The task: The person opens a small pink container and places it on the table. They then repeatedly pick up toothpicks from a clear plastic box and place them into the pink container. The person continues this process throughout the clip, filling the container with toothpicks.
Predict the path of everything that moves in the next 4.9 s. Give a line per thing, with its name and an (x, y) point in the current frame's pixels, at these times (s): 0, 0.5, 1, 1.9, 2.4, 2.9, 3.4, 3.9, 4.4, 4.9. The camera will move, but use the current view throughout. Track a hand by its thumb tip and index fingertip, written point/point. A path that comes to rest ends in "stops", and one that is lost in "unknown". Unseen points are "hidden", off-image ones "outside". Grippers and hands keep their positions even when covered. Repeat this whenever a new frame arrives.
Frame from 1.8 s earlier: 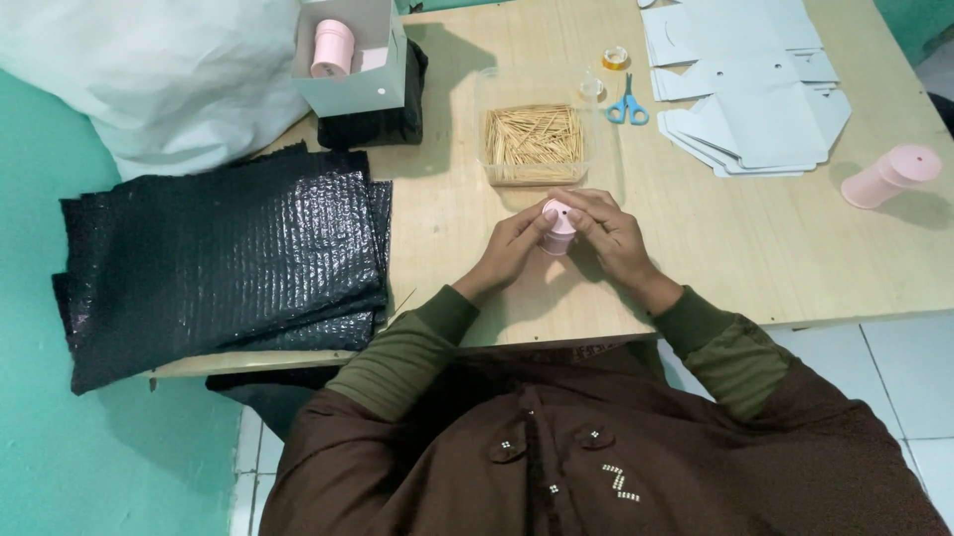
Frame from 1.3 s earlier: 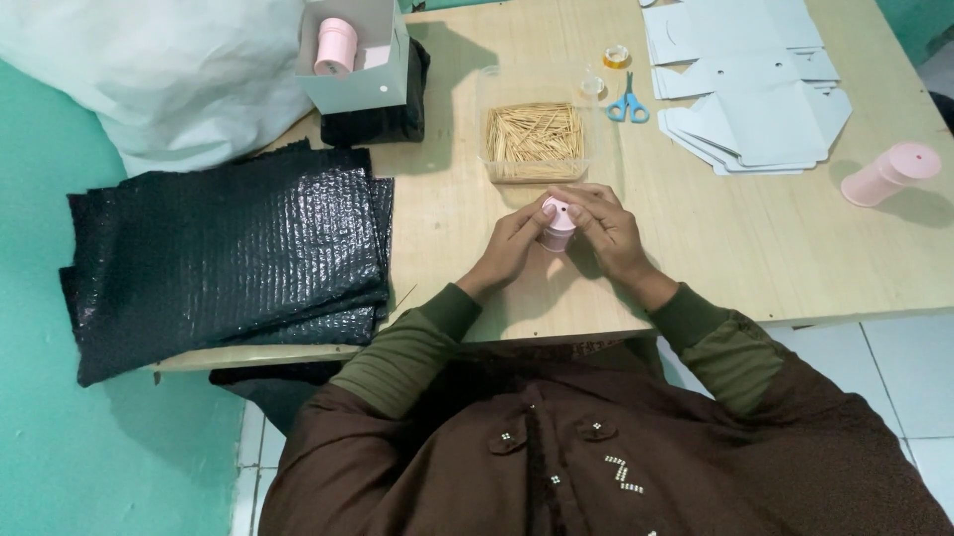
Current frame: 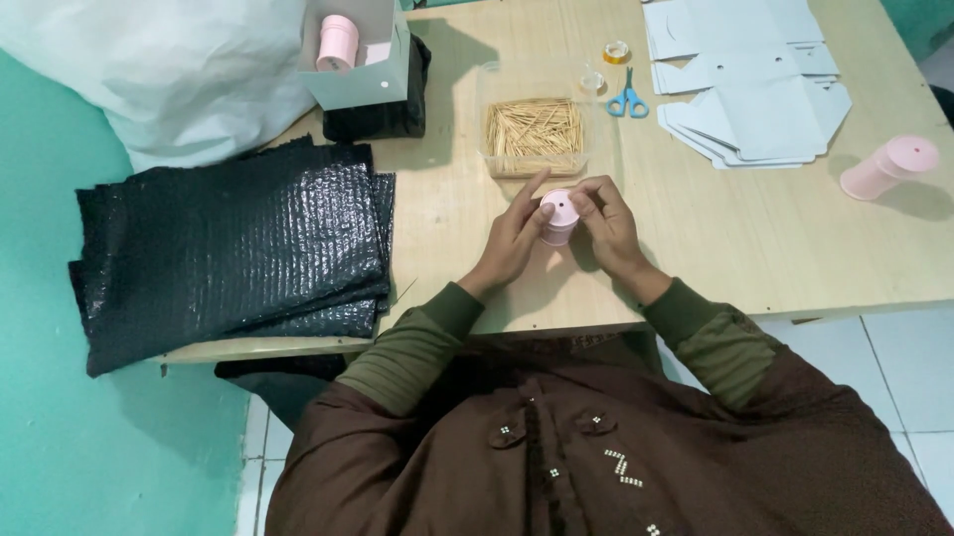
pink toothpick container: (559, 217) (552, 207) (526, 170) (362, 2) (306, 42) (290, 147) (302, 182) (335, 126) stops
left hand: (551, 203)/(549, 164) (557, 212)/(542, 176) (549, 172)/(533, 138) outside (369, 27)/(367, 12) (342, 105)/(334, 79) (353, 140)/(358, 131) (364, 137)/(360, 123) (352, 121)/(348, 107) (416, 48)/(423, 32)
right hand: (576, 189)/(570, 190) (556, 226)/(561, 181) (544, 188)/(548, 147) (419, 1)/outside (379, 17)/outside (379, 119)/(362, 81) (377, 135)/(376, 132) (413, 87)/(406, 63) (401, 76)/(395, 60) (443, 38)/(439, 16)

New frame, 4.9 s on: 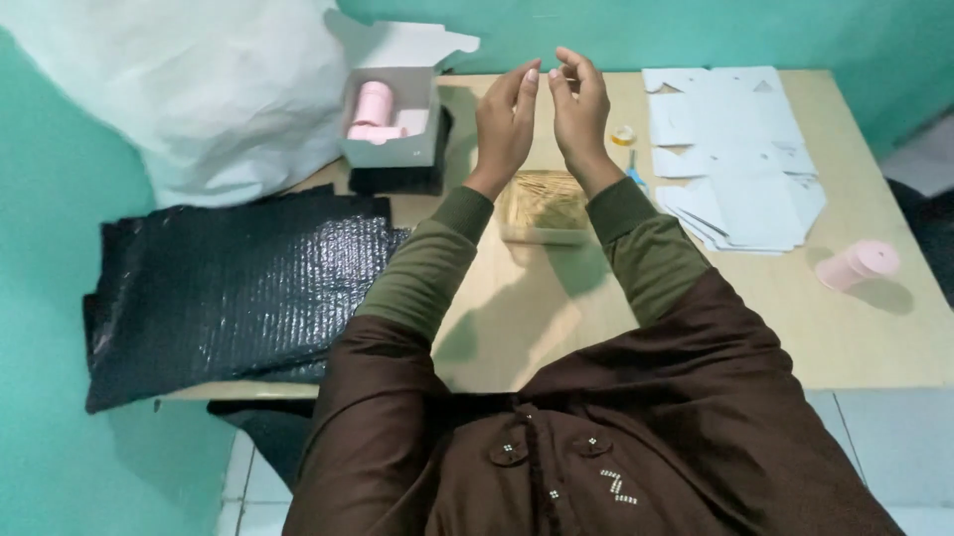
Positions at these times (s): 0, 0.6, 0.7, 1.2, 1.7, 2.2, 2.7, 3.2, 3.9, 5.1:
pink toothpick container: (850, 268) (850, 268) (850, 268) (768, 123) (794, 162) (718, 274) (631, 324) (628, 329) (619, 329) (629, 332)
pink container lid: (875, 259) (875, 259) (875, 259) (776, 110) (801, 152) (719, 258) (629, 312) (627, 315) (622, 314) (685, 332)
left hand: (533, 75)/(542, 62) (666, 89)/(660, 71) (672, 97)/(657, 80) (740, 128)/(734, 118) (769, 177)/(769, 153) (675, 276)/(683, 235) (613, 331)/(617, 283) (623, 333)/(617, 294) (621, 347)/(607, 318) (587, 218)/(586, 217)
right hand: (556, 72)/(557, 51) (723, 77)/(719, 62) (739, 90)/(731, 79) (783, 120)/(763, 111) (826, 156)/(800, 141) (736, 262)/(718, 230) (631, 313)/(631, 285) (578, 326)/(622, 275) (590, 330)/(615, 297) (638, 230)/(635, 226)

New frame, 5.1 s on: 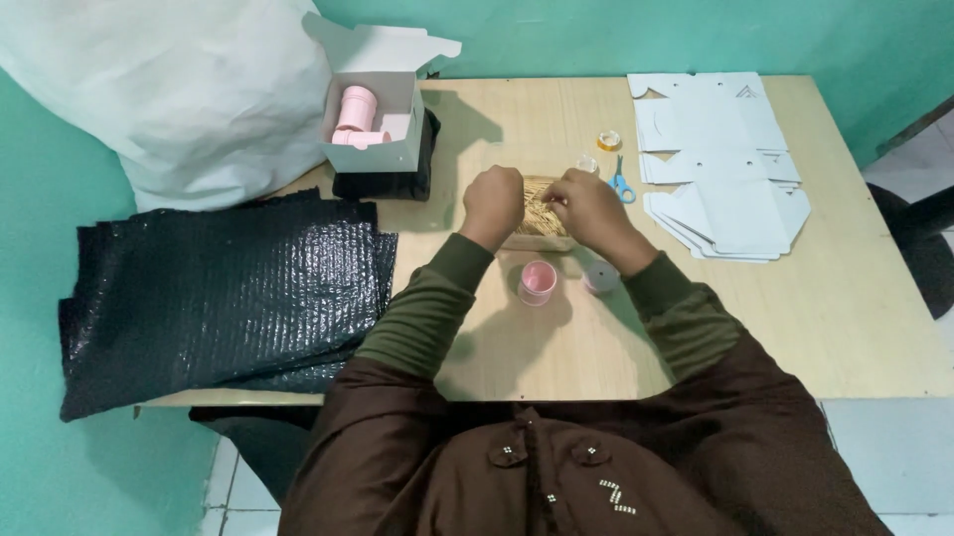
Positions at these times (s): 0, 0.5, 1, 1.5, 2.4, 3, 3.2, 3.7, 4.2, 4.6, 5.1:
bunch of toothpicks: hidden hidden (533, 203) (530, 198) (537, 259) (546, 297) hidden hidden hidden hidden hidden
left hand: (509, 201)/(508, 201) (511, 207)/(509, 203) (518, 198)/(520, 196) (529, 184)/(511, 154) (542, 264)/(537, 210) (555, 312)/(545, 247) (540, 280)/(541, 245) (508, 224)/(515, 225) (510, 188)/(509, 186) (509, 190)/(510, 183) (516, 189)/(503, 155)
right hand: (552, 204)/(549, 201) (540, 219)/(545, 220) (541, 211)/(540, 202) (533, 225)/(532, 163) (544, 255)/(535, 244) (550, 298)/(547, 291) (564, 274)/(562, 269) (566, 219)/(566, 219) (535, 197)/(549, 188) (529, 197)/(539, 197) (521, 210)/(517, 183)

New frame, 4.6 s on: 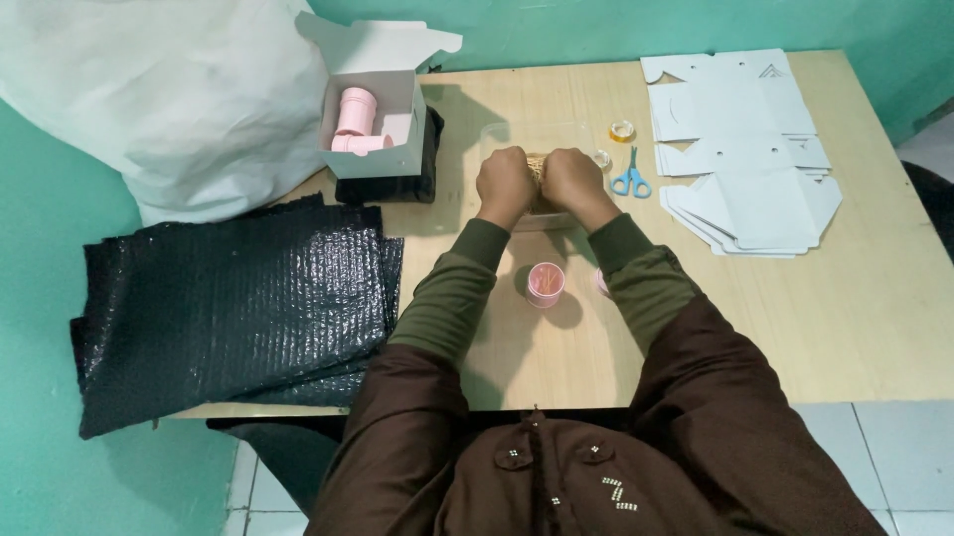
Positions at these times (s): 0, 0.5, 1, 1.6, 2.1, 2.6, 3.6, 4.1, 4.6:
bunch of toothpicks: hidden (529, 185) (533, 189) (531, 181) (538, 190) (557, 290) hidden hidden hidden
bunch of toothpicks: hidden hidden hidden hidden hidden hidden hidden (533, 170) (539, 193)
left hand: (519, 179)/(519, 172) (525, 178)/(510, 143) (532, 190)/(514, 141) (532, 181)/(507, 137) (534, 189)/(505, 141) (556, 293)/(560, 274) (516, 182)/(517, 182) (530, 186)/(526, 181) (542, 199)/(524, 176)
right hand: (539, 186)/(550, 185) (531, 200)/(526, 172) (539, 200)/(530, 164) (538, 188)/(537, 160) (546, 198)/(543, 176) (566, 293)/(563, 287) (555, 183)/(556, 185) (539, 159)/(537, 136) (544, 187)/(540, 179)

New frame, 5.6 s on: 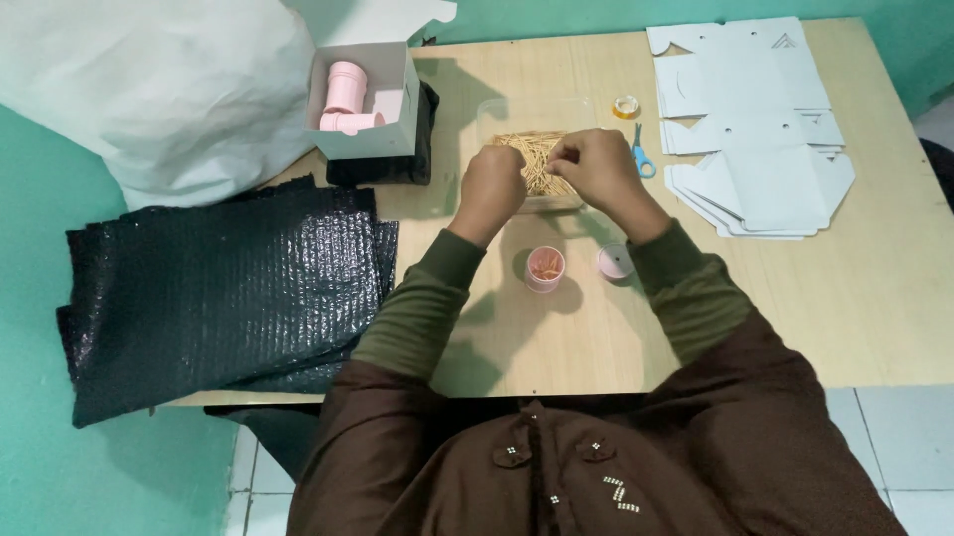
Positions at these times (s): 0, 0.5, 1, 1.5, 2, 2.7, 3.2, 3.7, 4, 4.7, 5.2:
bunch of toothpicks: hidden hidden (540, 155) (538, 195) hidden hidden hidden hidden hidden hidden hidden
bunch of toothpicks: hidden hidden hidden hidden hidden hidden (531, 140) (540, 142) (539, 137) (540, 181) (546, 268)
left hand: (515, 181)/(520, 169) (520, 173)/(517, 165) (530, 163)/(525, 157) (544, 207)/(539, 198) (520, 244)/(523, 224) (506, 164)/(507, 166) (539, 151)/(518, 110) (542, 160)/(526, 115) (542, 155)/(524, 112) (543, 188)/(532, 132) (529, 246)/(530, 190)
right hand: (551, 167)/(550, 165) (550, 168)/(545, 169) (551, 153)/(544, 138) (539, 190)/(535, 181) (547, 251)/(548, 243) (533, 163)/(535, 168) (528, 128)/(530, 128) (542, 114)/(540, 101) (544, 114)/(542, 105) (539, 173)/(537, 159) (550, 268)/(549, 265)

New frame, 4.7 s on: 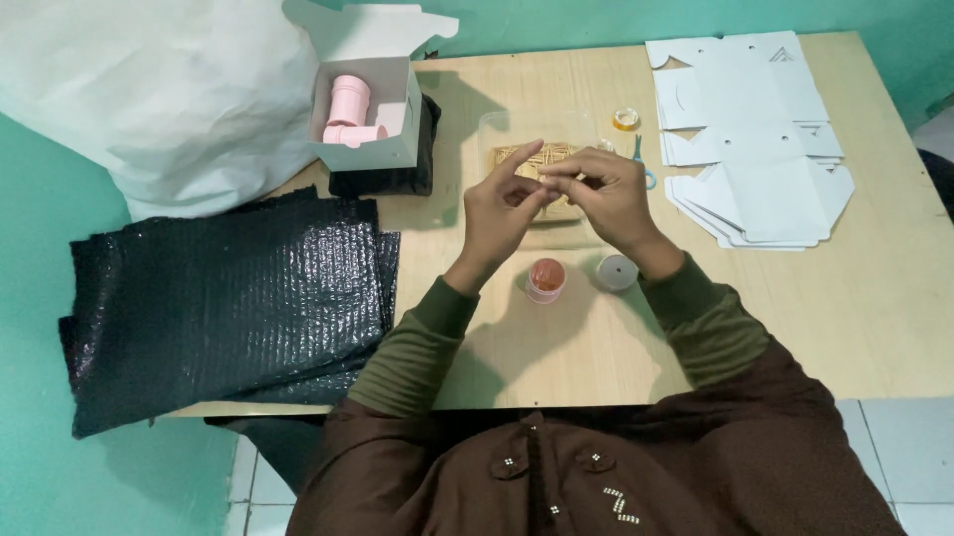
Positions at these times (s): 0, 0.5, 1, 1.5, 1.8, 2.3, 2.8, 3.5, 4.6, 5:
bunch of toothpicks: (546, 186) (551, 272) hidden hidden hidden hidden hidden hidden hidden hidden
bunch of toothpicks: hidden hidden hidden (527, 148) (531, 149) (530, 145) (528, 139) (529, 151) (537, 271) hidden
left hand: (549, 192)/(539, 138) (534, 249)/(535, 194) (513, 157)/(509, 155) (521, 170)/(515, 134) (533, 161)/(518, 123) (528, 149)/(510, 105) (525, 149)/(506, 101) (531, 157)/(511, 98) (506, 200)/(510, 181) (510, 153)/(502, 121)
right hand: (545, 178)/(543, 164) (555, 271)/(554, 268) (548, 160)/(547, 167) (536, 154)/(538, 157) (536, 139)/(532, 137) (537, 139)/(536, 131) (534, 139)/(538, 129) (531, 144)/(525, 133) (531, 265)/(534, 258) (536, 161)/(537, 164)

